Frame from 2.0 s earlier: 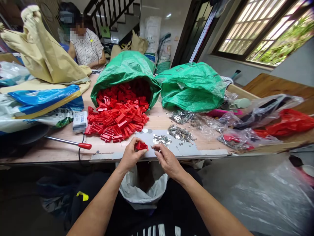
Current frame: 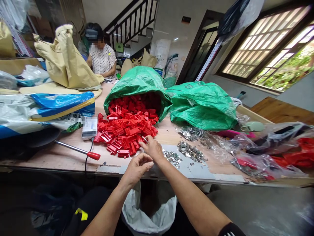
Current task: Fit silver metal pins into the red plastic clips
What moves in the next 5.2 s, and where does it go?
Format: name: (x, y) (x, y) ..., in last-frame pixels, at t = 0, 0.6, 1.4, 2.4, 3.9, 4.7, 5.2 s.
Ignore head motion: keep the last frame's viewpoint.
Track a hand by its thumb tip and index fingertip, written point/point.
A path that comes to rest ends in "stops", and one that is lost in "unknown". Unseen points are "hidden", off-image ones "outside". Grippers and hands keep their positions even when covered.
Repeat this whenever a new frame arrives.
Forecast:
red plastic clip: hidden (151, 145) (157, 164) (160, 166) (167, 177) (151, 157) (147, 155)
small yellow-handled screwdriver: hidden hidden (200, 167) (174, 167) (180, 177) (176, 153) hidden
left hand: (155, 163)/(153, 161) (146, 154)/(141, 153) (161, 163)/(156, 153) (163, 171)/(161, 159) (171, 184)/(171, 173) (153, 160)/(147, 152) (150, 156)/(144, 149)
right hand: (140, 143)/(145, 139) (149, 147)/(149, 148) (194, 166)/(195, 167) (167, 165)/(166, 165) (172, 178)/(173, 175) (171, 154)/(172, 158) (164, 150)/(165, 150)

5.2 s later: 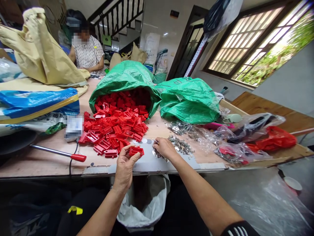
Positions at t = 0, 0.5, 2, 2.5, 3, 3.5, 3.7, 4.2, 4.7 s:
red plastic clip: (136, 151) (137, 153) (145, 159) (147, 160) (149, 161) (140, 161) stops
small yellow-handled screwdriver: hidden hidden (159, 163) (162, 162) (160, 162) (155, 166) (156, 167) (149, 166) (158, 165)
left hand: (139, 152)/(133, 146) (140, 153)/(135, 147) (145, 157)/(146, 148) (147, 159)/(148, 149) (152, 166)/(151, 154) (145, 167)/(147, 157) (145, 167)/(147, 155) (145, 166)/(147, 155) (147, 169)/(147, 160)
right hand: (154, 146)/(155, 145) (157, 152)/(157, 152) (149, 167)/(148, 165) (153, 167)/(155, 163) (151, 165)/(156, 163) (154, 168)/(150, 164) (152, 167)/(147, 166) (150, 168)/(145, 167) (157, 168)/(153, 165)

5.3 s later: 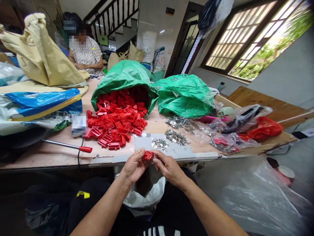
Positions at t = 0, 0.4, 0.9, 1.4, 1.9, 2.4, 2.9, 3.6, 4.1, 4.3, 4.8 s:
red plastic clip: (148, 156) (147, 155) (147, 155) (145, 152) (147, 154) (148, 166) hidden hidden hidden hidden hidden
small yellow-handled screwdriver: hidden hidden hidden hidden hidden hidden hidden (143, 134) (177, 148) (175, 149) (170, 150)
left hand: (145, 148)/(146, 152) (144, 149)/(146, 150) (143, 149)/(146, 150) (143, 147)/(143, 151) (146, 151)/(142, 155) (153, 169)/(149, 168) (154, 170)/(155, 168) (133, 139)/(137, 145) (150, 154)/(152, 149) (148, 151)/(150, 146) (147, 150)/(148, 144)
right hand: (154, 159)/(148, 152) (154, 158)/(148, 153) (152, 157)/(147, 152) (155, 151)/(153, 152) (152, 154)/(154, 160) (165, 153)/(165, 157) (150, 143)/(148, 141) (141, 137)/(135, 132) (170, 148)/(168, 147) (172, 149)/(170, 148) (166, 148)/(165, 148)

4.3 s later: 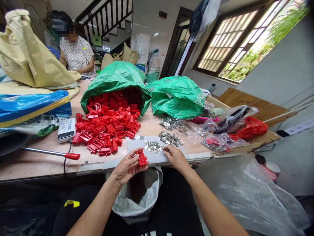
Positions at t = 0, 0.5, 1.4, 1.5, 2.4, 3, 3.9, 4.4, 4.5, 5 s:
red plastic clip: (142, 159) (141, 156) (137, 154) (138, 154) stops
small yellow-handled screwdriver: (169, 151) (163, 153) (149, 155) (149, 157) hidden hidden hidden hidden hidden hidden
left hand: (140, 155)/(142, 149) (139, 154)/(140, 147) (137, 153)/(137, 144) (138, 154)/(138, 145) (142, 157)/(139, 149) stops
right hand: (165, 151)/(163, 151) (159, 150)/(159, 151) (143, 157)/(143, 160) (144, 159)/(143, 162) (170, 144)/(169, 142) (172, 150)/(170, 146) (170, 147)/(169, 148) stops

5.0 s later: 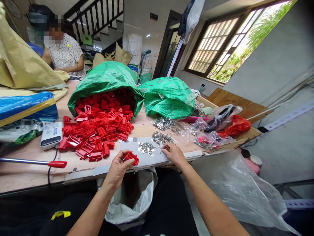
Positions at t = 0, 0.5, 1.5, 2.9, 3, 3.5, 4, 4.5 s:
small yellow-handled screwdriver: hidden (165, 150) hidden (141, 160) (142, 160) (140, 161) (139, 160) hidden
left hand: (134, 159)/(130, 152) (136, 160)/(131, 153) (134, 162)/(133, 154) (131, 162)/(133, 154) (131, 163)/(133, 155) (132, 165)/(135, 155) (130, 162)/(137, 153) (132, 162)/(130, 153)
right hand: (163, 148)/(163, 149) (158, 149)/(157, 149) (146, 156)/(140, 152) (137, 162)/(135, 164) (137, 163)/(136, 164) (137, 164)/(136, 165) (135, 162)/(134, 164) (143, 165)/(139, 161)

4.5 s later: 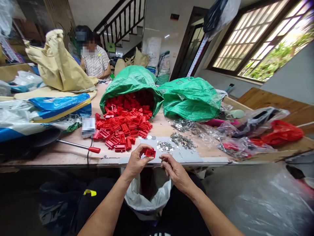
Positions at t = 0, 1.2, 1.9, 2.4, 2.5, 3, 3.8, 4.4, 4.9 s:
red plastic clip: (150, 153) (148, 162) (147, 162) (151, 166) (150, 164) (154, 169) hidden hidden hidden
red plastic clip: hidden hidden hidden hidden hidden hidden (136, 136) (151, 157) (155, 156)
small yellow-handled screwdriver: hidden hidden hidden hidden hidden hidden hidden (172, 164) (179, 157)
left hand: (154, 157)/(151, 149) (144, 154)/(147, 156) (144, 156)/(149, 159) (148, 159)/(152, 161) (147, 159)/(151, 160) (153, 165)/(149, 170) (155, 165)/(153, 165) (153, 157)/(152, 153) (155, 156)/(155, 147)
right hand: (163, 162)/(159, 158) (154, 165)/(149, 156) (154, 167)/(150, 158) (158, 162)/(154, 164) (156, 163)/(153, 163) (154, 168)/(153, 162) (141, 144)/(136, 137) (164, 162)/(160, 155) (181, 149)/(181, 149)

